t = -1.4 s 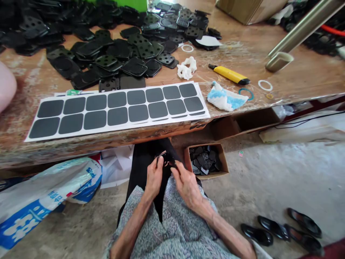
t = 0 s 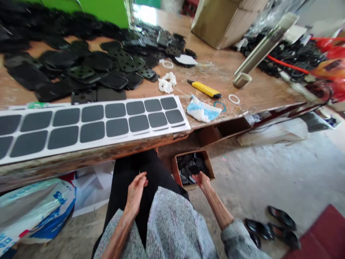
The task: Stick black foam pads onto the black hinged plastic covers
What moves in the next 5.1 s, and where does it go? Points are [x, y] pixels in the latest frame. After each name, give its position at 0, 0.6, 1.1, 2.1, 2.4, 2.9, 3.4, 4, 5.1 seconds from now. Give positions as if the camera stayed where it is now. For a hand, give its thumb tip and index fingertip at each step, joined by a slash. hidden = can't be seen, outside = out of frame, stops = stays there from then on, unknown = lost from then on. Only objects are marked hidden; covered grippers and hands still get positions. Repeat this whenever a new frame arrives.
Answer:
black hinged plastic cover: hidden hidden [120, 94] [130, 191] [131, 186] [131, 188] [130, 187] [139, 122] [125, 89]
right hand: [197, 166]/[195, 166] [151, 95]/[149, 98] [115, 86]/[118, 82] [136, 195]/[126, 192] [137, 186]/[138, 194] [142, 181]/[136, 183] [139, 182]/[134, 184] [151, 114]/[150, 114] [129, 76]/[129, 79]

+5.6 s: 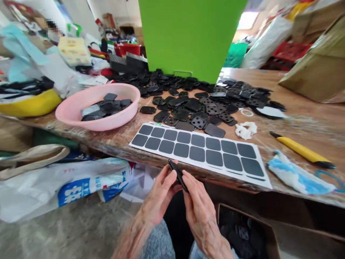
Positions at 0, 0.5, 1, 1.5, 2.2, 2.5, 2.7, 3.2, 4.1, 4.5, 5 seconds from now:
black hinged plastic cover: [178, 176] [176, 196] [178, 204] [175, 204] [186, 209] [217, 205] [242, 181] [262, 157] [254, 153] [227, 151] [193, 218]
crumpled white tissue: [246, 130] [246, 130] [246, 130] [246, 130] [246, 130] [246, 130] [246, 130] [246, 130] [246, 130] [239, 128] [181, 198]
blue and white cloth: [298, 176] [298, 176] [298, 176] [298, 176] [298, 176] [298, 176] [298, 176] [288, 167] [284, 172] [295, 174] [295, 174]
left hand: [175, 172]/[178, 164] [168, 193]/[172, 202] [167, 197]/[171, 202] [165, 197]/[168, 199] [179, 209]/[180, 208] [225, 198]/[218, 190] [257, 181]/[245, 175] [272, 157]/[266, 152] [258, 153]/[258, 148] [232, 153]/[232, 146] [196, 220]/[195, 215]
right hand: [186, 192]/[181, 175] [191, 203]/[183, 196] [203, 198]/[193, 202] [196, 208]/[189, 203] [209, 201]/[203, 195] [273, 192]/[257, 184] [311, 165]/[300, 164] [304, 148]/[296, 149] [299, 148]/[287, 149] [242, 129]/[241, 130] [192, 201]/[184, 199]

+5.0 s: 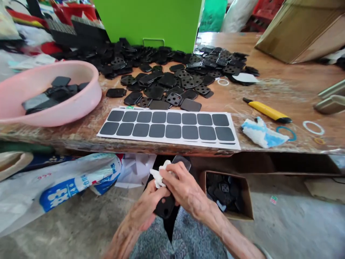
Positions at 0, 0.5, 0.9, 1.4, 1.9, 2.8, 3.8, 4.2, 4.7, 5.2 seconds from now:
black hinged plastic cover: [171, 189] [162, 193] [158, 190] [155, 194] [164, 184] [158, 179] [133, 144] [133, 160] [129, 169] [118, 158]
crumpled white tissue: [160, 175] [158, 179] [179, 171] [203, 148] [218, 97] stops
yellow utility knife: [267, 111] [267, 111] [267, 111] [267, 111] [267, 111] [267, 111] [255, 91] [155, 169] [159, 165] [177, 176]
left hand: [174, 190]/[174, 186] [160, 193]/[164, 184] [157, 193]/[162, 184] [157, 190]/[163, 185] unknown
right hand: [169, 175]/[161, 175] [169, 183]/[159, 175] [181, 177]/[173, 168] [209, 145]/[203, 142] [182, 154]/[179, 150] [176, 174]/[175, 176] [248, 98]/[246, 94] [144, 176]/[141, 166] [155, 170]/[153, 165] [156, 176]/[159, 172]

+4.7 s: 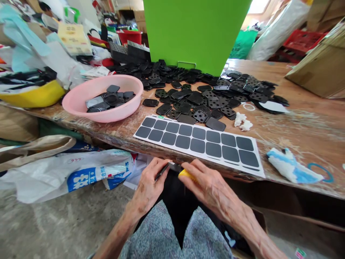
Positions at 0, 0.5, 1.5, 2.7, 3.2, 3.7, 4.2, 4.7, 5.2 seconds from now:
black hinged plastic cover: [209, 121] [209, 121] [209, 121] [200, 117] [205, 118] stops
black hinged plastic cover: [162, 170] [162, 160] [173, 122] hidden hidden hidden hidden hidden hidden
black hinged plastic cover: [150, 102] [150, 102] [150, 102] [155, 101] [155, 103] [173, 118] [168, 169] [172, 187] [177, 185]
yellow utility knife: [185, 173] [200, 188] [200, 133] [221, 113] [219, 110] [200, 133] [177, 197] [186, 212] [208, 192]
left hand: [168, 168]/[174, 164] [173, 155]/[177, 153] [180, 123]/[183, 117] [160, 102]/[158, 95] [162, 104]/[160, 101] [161, 107]/[171, 104] [167, 165]/[170, 154] [170, 183]/[177, 179] [169, 182]/[173, 184]
right hand: [185, 177]/[181, 172] [184, 182]/[183, 180] [202, 139]/[193, 136] [206, 115]/[212, 120] [213, 115]/[215, 118] [186, 122]/[188, 126] [180, 188]/[169, 174] [185, 201]/[176, 189] [197, 183]/[197, 186]

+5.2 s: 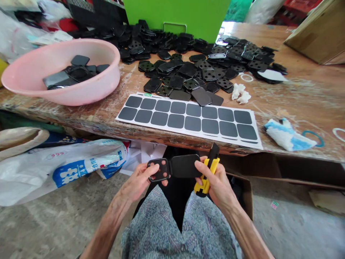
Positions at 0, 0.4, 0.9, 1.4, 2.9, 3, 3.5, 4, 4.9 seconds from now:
black hinged plastic cover: [172, 168] [173, 166] [175, 160] [164, 163] [194, 155] [203, 152] [226, 115] [271, 108] [281, 112]
blue and white cloth: [287, 136] [287, 136] [287, 136] [287, 136] [287, 136] [287, 136] [287, 136] [286, 135] [320, 128]
yellow utility knife: [207, 171] [203, 175] [204, 175] [200, 170] [218, 149] [223, 131] [252, 94] [259, 99] [259, 99]
left hand: [162, 166]/[167, 168] [158, 164]/[164, 155] [155, 158]/[164, 145] [161, 152]/[167, 149] unknown
right hand: [194, 164]/[194, 166] [195, 165]/[194, 167] [197, 162]/[199, 164] [188, 164]/[189, 163] [213, 155]/[215, 155] [223, 128]/[224, 131] [254, 88]/[255, 89] [294, 118]/[291, 122] [263, 116]/[254, 120]

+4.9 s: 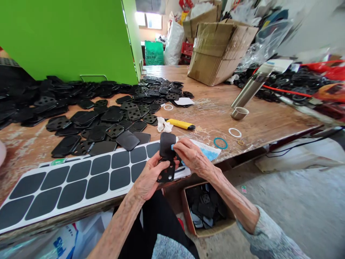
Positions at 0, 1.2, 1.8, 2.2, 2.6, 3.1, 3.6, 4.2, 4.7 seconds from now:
black hinged plastic cover: [167, 158] [164, 157] [156, 163] [116, 187] [100, 231] outside outside outside outside
crumpled white tissue: [164, 126] [164, 126] [164, 126] [163, 125] [145, 161] [133, 240] [122, 230] [126, 237] outside
blue and white cloth: [205, 151] [203, 151] [197, 152] stops
left hand: [173, 161]/[174, 152] [170, 161]/[171, 155] [161, 164]/[164, 161] [122, 188]/[128, 179] [105, 234]/[116, 222] outside outside outside outside
right hand: [172, 151]/[169, 156] [175, 145]/[171, 150] [192, 131]/[188, 135] [166, 126]/[159, 127] [150, 159]/[138, 156] [140, 237]/[125, 239] [129, 221]/[118, 224] [128, 240]/[116, 241] outside

